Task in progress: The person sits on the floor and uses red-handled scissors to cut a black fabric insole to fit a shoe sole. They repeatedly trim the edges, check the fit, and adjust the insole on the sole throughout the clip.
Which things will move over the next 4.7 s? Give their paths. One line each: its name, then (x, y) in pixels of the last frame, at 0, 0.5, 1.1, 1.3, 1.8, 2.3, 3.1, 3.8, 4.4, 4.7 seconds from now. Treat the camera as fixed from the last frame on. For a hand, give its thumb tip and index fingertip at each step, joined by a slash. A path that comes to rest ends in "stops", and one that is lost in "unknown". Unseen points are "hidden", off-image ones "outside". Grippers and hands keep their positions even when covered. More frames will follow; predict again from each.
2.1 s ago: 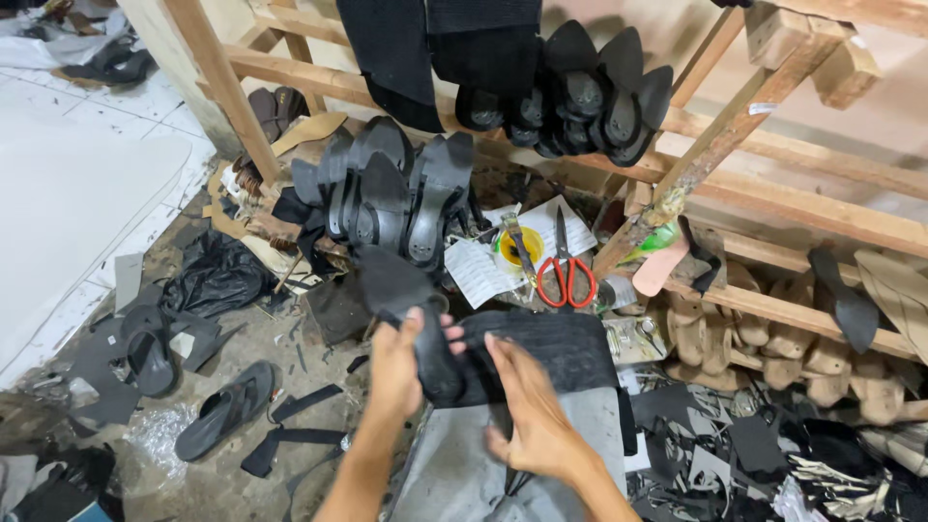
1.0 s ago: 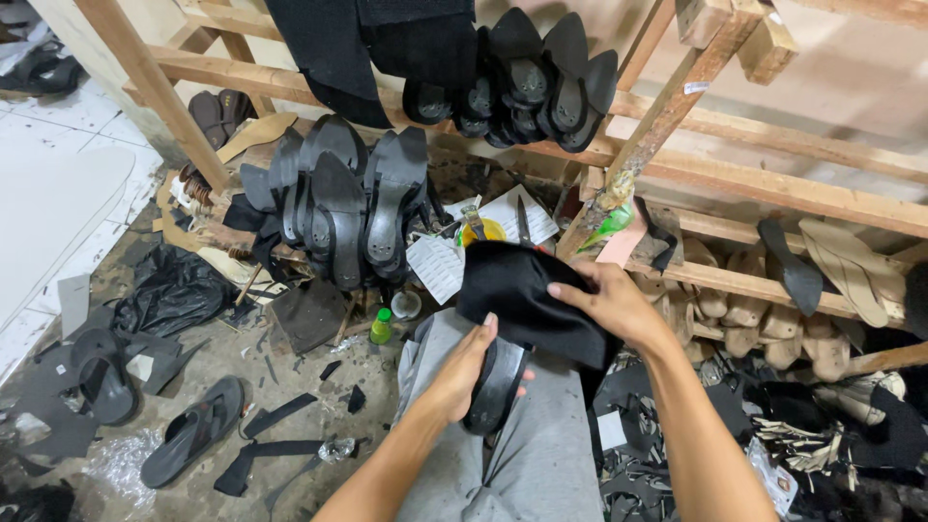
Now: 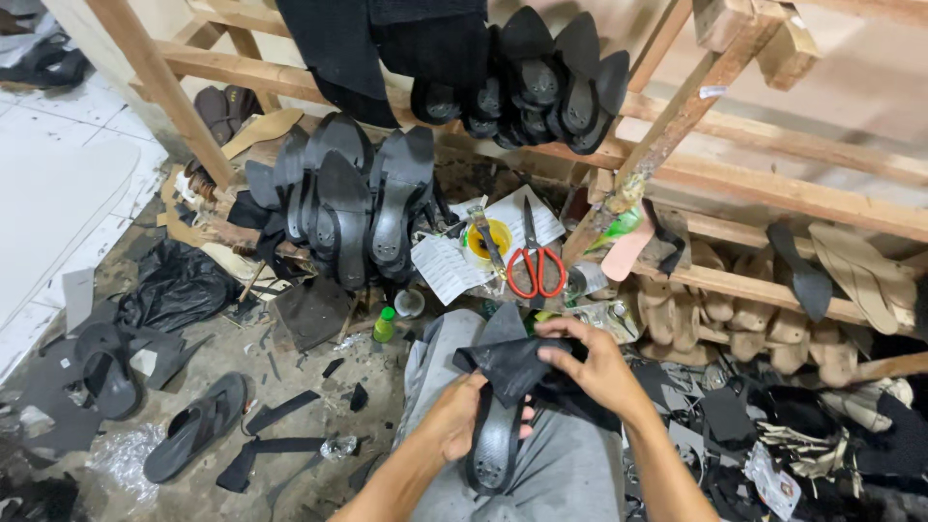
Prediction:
black shoe sole: (497, 413) (496, 419) (494, 409) (498, 411) (525, 411) (543, 407) (545, 402) (558, 392) (569, 399) (564, 402)
black fabric piece: (525, 368) (539, 370) (534, 335) (540, 337) (544, 327) (557, 324) (566, 326) (575, 312) (591, 319) (591, 323)
left hand: (486, 370)/(517, 382) (493, 370)/(516, 388) (493, 354)/(508, 366) (493, 352)/(514, 368) (514, 359)/(532, 372) (547, 367)/(524, 342) (553, 376)/(531, 334) (552, 332)/(552, 304) (548, 322)/(541, 280) (546, 347)/(553, 296)
right hand: (541, 355)/(540, 326) (540, 321)/(539, 318) (538, 302)/(536, 311) (545, 299)/(562, 289) (597, 355)/(578, 366) (590, 357)/(594, 367) (588, 353)/(597, 360) (616, 331)/(610, 327) (613, 337)/(621, 317) (611, 345)/(621, 323)

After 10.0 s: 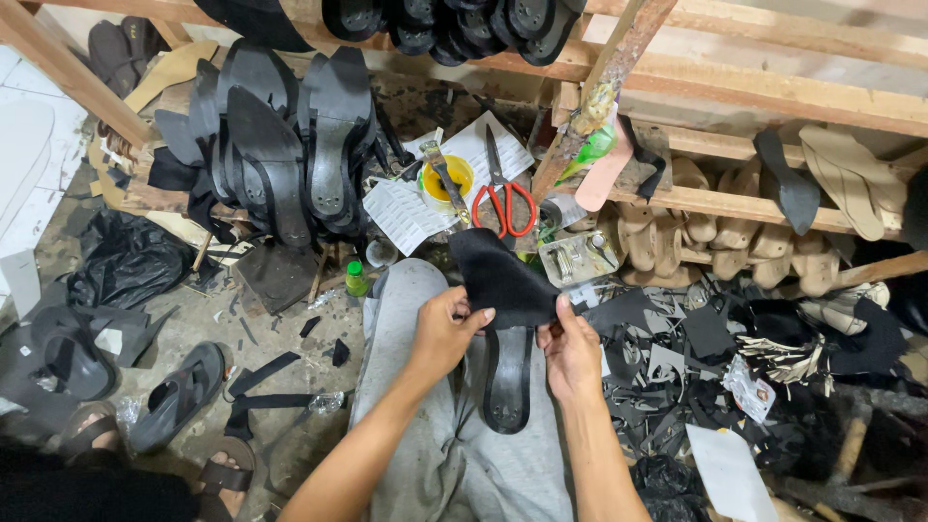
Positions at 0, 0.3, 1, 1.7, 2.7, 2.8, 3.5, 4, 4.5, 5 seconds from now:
black fabric piece: (505, 283) (514, 280) (528, 269) (529, 283) (520, 282) (518, 280) (515, 286) (516, 285) (516, 281) (514, 277)
left hand: (492, 310)/(470, 314) (480, 299)/(463, 306) (476, 287)/(471, 223) (483, 309)/(488, 247) (483, 321)/(482, 253) (484, 322)/(483, 253) (495, 322)/(488, 299) (494, 313)/(480, 318) (513, 319)/(502, 297) (504, 314)/(504, 299)
right hand: (561, 300)/(553, 314) (560, 307)/(556, 305) (556, 308)/(565, 306) (552, 316)/(564, 307) (541, 319)/(548, 309) (542, 319)/(544, 314) (522, 328)/(535, 317) (525, 325)/(538, 310) (525, 322)/(537, 307) (527, 317)/(537, 302)

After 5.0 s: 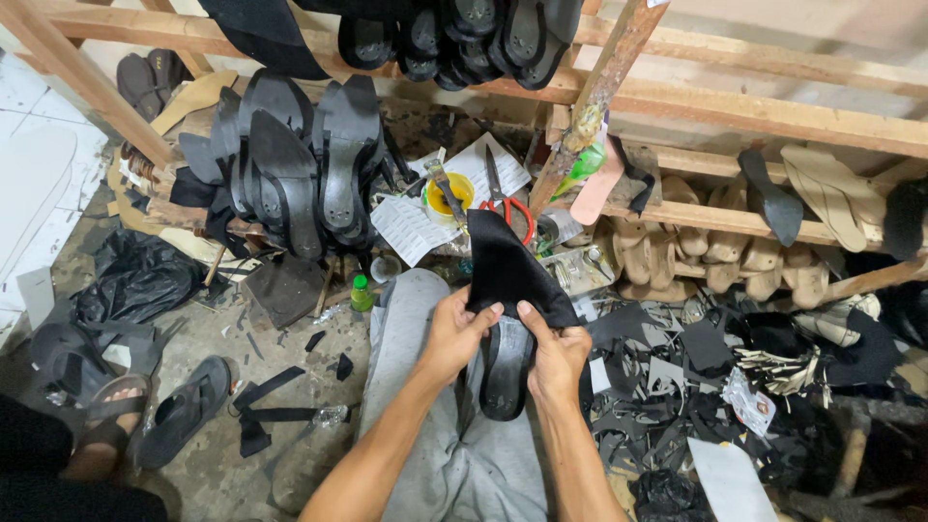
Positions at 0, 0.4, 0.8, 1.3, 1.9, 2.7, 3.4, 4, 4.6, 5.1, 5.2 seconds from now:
black shoe sole: (506, 351) (486, 355) (478, 384) (480, 363) (493, 376) (494, 363) (501, 372) (455, 359) (447, 371) (424, 360) (424, 358)
black fabric piece: (510, 274) (502, 267) (528, 297) (491, 304) (494, 285) (498, 271) (505, 276) (473, 277) (461, 296) (446, 291) (445, 287)
left hand: (501, 308)/(501, 295) (489, 300)/(492, 297) (480, 318)/(482, 318) (484, 316)/(482, 321) (489, 319)/(491, 316) (474, 297)/(471, 309) (468, 299)/(473, 317) (461, 298)/(456, 292) (437, 310)/(435, 297) (426, 308)/(427, 293) (426, 307)/(426, 294)
right hand: (522, 309)/(531, 296) (529, 329)/(521, 345) (462, 336)/(454, 287) (474, 244)/(471, 214) (531, 322)/(517, 340) (541, 299)/(537, 350) (545, 300)/(520, 302) (506, 344)/(507, 385) (453, 214)/(462, 205) (470, 204)/(482, 203) (480, 211)/(489, 206)

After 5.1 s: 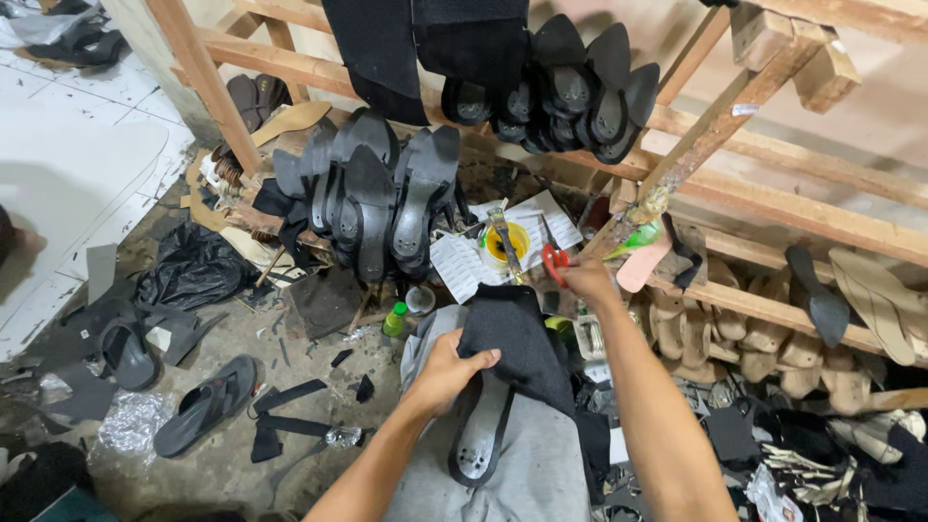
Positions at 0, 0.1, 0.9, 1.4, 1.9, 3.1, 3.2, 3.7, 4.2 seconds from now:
black shoe sole: (487, 406) (487, 404) (497, 417) (494, 418) (488, 405) (475, 413) (472, 409) (478, 423) (495, 415)
black fabric piece: (518, 342) (515, 339) (542, 346) (540, 347) (533, 343) (512, 333) (503, 332) (508, 334) (513, 324)
red-handled scissors: (555, 257) (572, 264) (558, 475) (562, 446) (555, 442) (556, 377) (554, 380) (575, 374) (594, 368)
left hand: (497, 355)/(498, 341) (496, 354)/(495, 341) (512, 360)/(513, 344) (507, 361)/(506, 348) (502, 355)/(503, 342) (495, 361)/(496, 351) (492, 359)/(492, 348) (493, 366)/(494, 350) (484, 355)/(467, 331)
right hand: (546, 264)/(555, 264) (556, 272)/(563, 269) (573, 469)/(510, 481) (569, 435)/(516, 462) (565, 440)/(524, 475) (565, 372)/(519, 409) (563, 369)/(530, 405) (526, 387)/(539, 380) (530, 382)/(556, 369)

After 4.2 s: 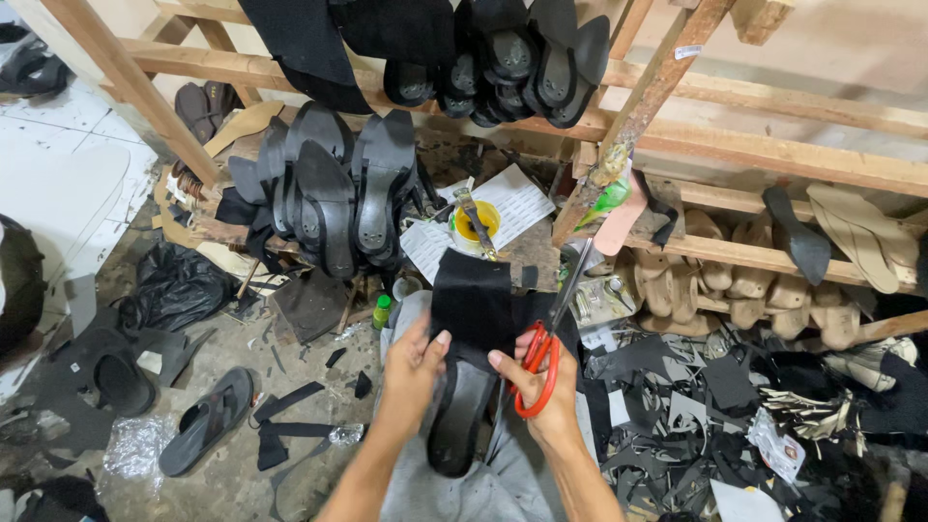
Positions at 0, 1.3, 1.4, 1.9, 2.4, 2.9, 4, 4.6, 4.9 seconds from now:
black shoe sole: (464, 394) (475, 358) (471, 359) (467, 330) (462, 356) (451, 346) (444, 369) (449, 372) (443, 363)
black fabric piece: (473, 302) (463, 268) (463, 263) (450, 255) (501, 282) (454, 261) (483, 279) (500, 302) (506, 303)
red-handled scissors: (550, 335) (568, 303) (568, 305) (573, 320) (603, 294) (523, 389) (532, 388) (542, 379) (545, 381)
left hand: (445, 337)/(428, 315) (466, 330)/(477, 315) (458, 325)/(471, 306) (483, 335)/(468, 299) (474, 356)/(477, 315) (455, 334)/(459, 281) (455, 350)/(453, 286) (466, 364)/(489, 322) (464, 354)/(480, 325)
right hand: (495, 357)/(521, 341) (514, 331)/(538, 317) (516, 333)/(536, 319) (514, 335)/(542, 327) (556, 318)/(565, 312) (543, 411)/(493, 399) (554, 402)/(515, 420) (561, 394)/(522, 406) (566, 400)/(525, 403)

